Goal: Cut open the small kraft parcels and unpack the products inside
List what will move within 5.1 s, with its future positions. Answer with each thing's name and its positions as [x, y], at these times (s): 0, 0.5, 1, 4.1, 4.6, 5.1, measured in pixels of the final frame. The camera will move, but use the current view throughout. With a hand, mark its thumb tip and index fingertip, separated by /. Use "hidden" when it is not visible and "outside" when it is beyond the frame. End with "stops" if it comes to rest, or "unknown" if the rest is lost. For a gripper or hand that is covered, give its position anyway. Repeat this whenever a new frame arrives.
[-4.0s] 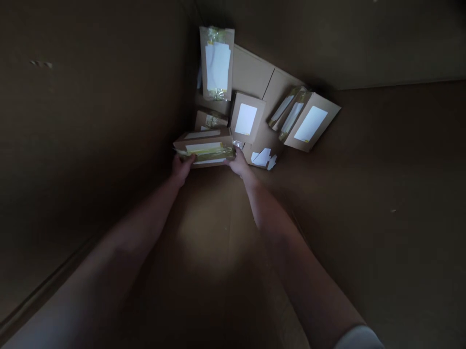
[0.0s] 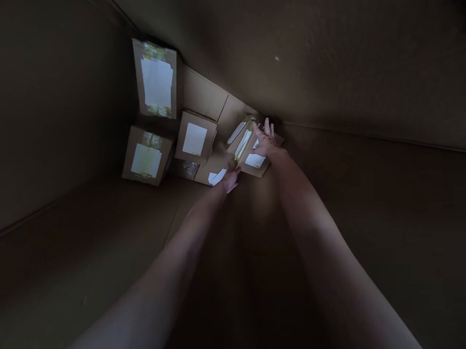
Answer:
kraft parcel with wide white label: [245, 142] [237, 166] hidden hidden hidden hidden
taped kraft parcel with white labels: [148, 157] [148, 157] [148, 157] [148, 157] [144, 158] [109, 171]
right hand: [247, 153]/[254, 127] [257, 168]/[265, 163] unknown

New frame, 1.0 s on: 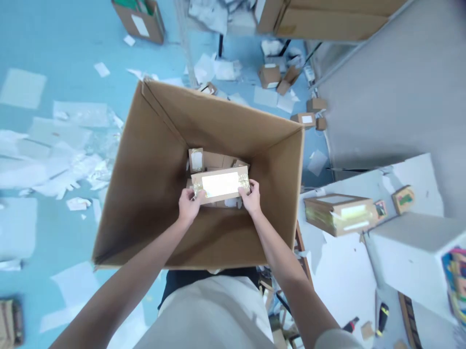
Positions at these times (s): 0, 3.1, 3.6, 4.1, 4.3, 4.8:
kraft parcel with wide white label: [221, 184] hidden hidden hidden [336, 235] [336, 235]
taped kraft parcel with white labels: [194, 191] [194, 191] [193, 191] [194, 183] [202, 181] [236, 191]
right hand: [239, 189]/[248, 181] [210, 189]/[206, 184] [203, 190]/[202, 180] [207, 182]/[212, 178] [219, 183]/[224, 177] [261, 200]/[266, 192]

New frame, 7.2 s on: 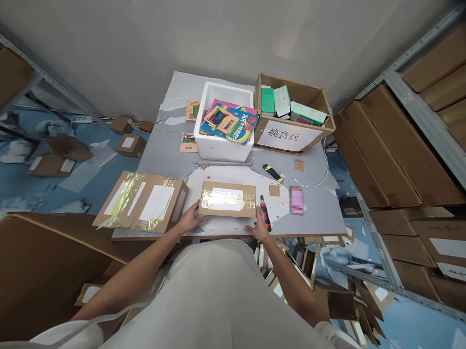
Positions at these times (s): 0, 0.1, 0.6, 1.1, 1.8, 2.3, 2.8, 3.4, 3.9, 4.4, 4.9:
left hand: [208, 218]/[204, 200] [209, 216]/[206, 202] [206, 208]/[205, 202] [209, 199]/[206, 206] [210, 221]/[210, 210] [207, 196]/[205, 204] [202, 193]/[204, 199] [206, 204]/[204, 207] [206, 197]/[204, 206] [209, 223]/[207, 214] [206, 201]/[203, 209]
right hand: [245, 226]/[257, 205] [246, 222]/[252, 205] [249, 213]/[249, 206] [250, 204]/[248, 207] [247, 221]/[249, 208] [254, 197]/[251, 203] [260, 197]/[254, 195] [252, 204]/[250, 205] [253, 197]/[249, 204] unknown

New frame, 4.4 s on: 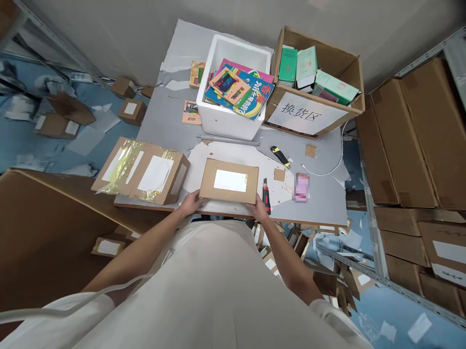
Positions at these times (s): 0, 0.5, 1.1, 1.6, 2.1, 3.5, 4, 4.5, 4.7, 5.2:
taped kraft parcel with white labels: [229, 181] [231, 181] [231, 175] [231, 176] [230, 174] [236, 179] [237, 181] [234, 173] stops
red and black utility knife: [266, 197] [266, 197] [272, 197] [277, 182] [170, 165] [317, 195] [311, 198] [309, 181] [302, 185] [286, 194]
left hand: [208, 201]/[206, 191] [206, 178]/[203, 186] [203, 171]/[201, 181] [219, 200]/[222, 187] [219, 192]/[225, 183] [223, 194]/[226, 185] [231, 200]/[232, 164] [232, 192]/[228, 160] stops

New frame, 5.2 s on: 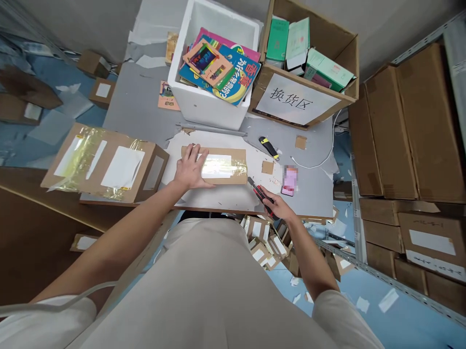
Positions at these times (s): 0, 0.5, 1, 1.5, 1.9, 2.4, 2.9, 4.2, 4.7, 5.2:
taped kraft parcel with white labels: [215, 166] [208, 163] [201, 169] [205, 170] [203, 169] [207, 168] [207, 170] [206, 167] [210, 181] [211, 178]
red and black utility knife: [261, 196] [227, 184] [232, 207] [229, 203] [247, 176] [245, 189] [249, 192] [242, 190] [246, 190] [246, 203]
left hand: [216, 186]/[207, 151] [202, 177]/[191, 160] [193, 157]/[193, 140] [186, 154]/[182, 148] [182, 177]/[170, 167] [201, 189]/[199, 150] [200, 192]/[198, 152] [191, 187]/[174, 167] [180, 181]/[183, 177] [183, 196]/[183, 190]
right hand: [264, 201]/[261, 187] [229, 180]/[231, 180] [226, 206]/[229, 203] [227, 199]/[234, 193] [243, 175]/[248, 173] [243, 189]/[251, 175] [245, 191]/[251, 176] [233, 190]/[240, 186] [238, 188]/[244, 186] [235, 202]/[244, 200]

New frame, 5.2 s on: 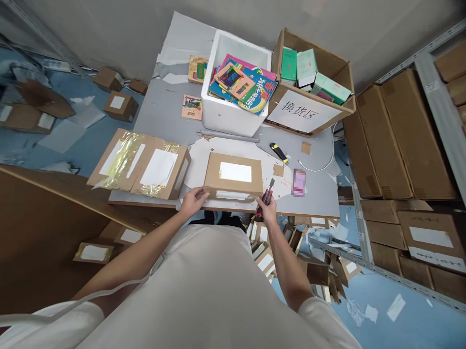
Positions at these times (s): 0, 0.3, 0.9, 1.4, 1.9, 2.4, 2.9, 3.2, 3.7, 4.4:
taped kraft parcel with white labels: [234, 176] [235, 167] stops
red and black utility knife: [266, 199] [268, 175] [226, 167] [223, 165] [217, 165] [222, 166] [231, 168] [270, 173] [275, 184] [274, 188]
left hand: [210, 192]/[207, 188] [217, 178]/[211, 171] [219, 182]/[224, 178] [218, 184]/[223, 179] [218, 184]/[223, 179] [218, 184]/[222, 179] [218, 183]/[221, 179] [218, 184]/[222, 177] [233, 185]/[227, 165] [236, 186]/[227, 155]
right hand: [257, 198]/[263, 197] [259, 177]/[265, 174] [239, 173]/[222, 164] [237, 170]/[217, 164] [233, 168]/[216, 163] [238, 166]/[219, 164] [249, 169]/[233, 167] [285, 174]/[267, 170] [277, 184]/[275, 172] [274, 189]/[270, 175]

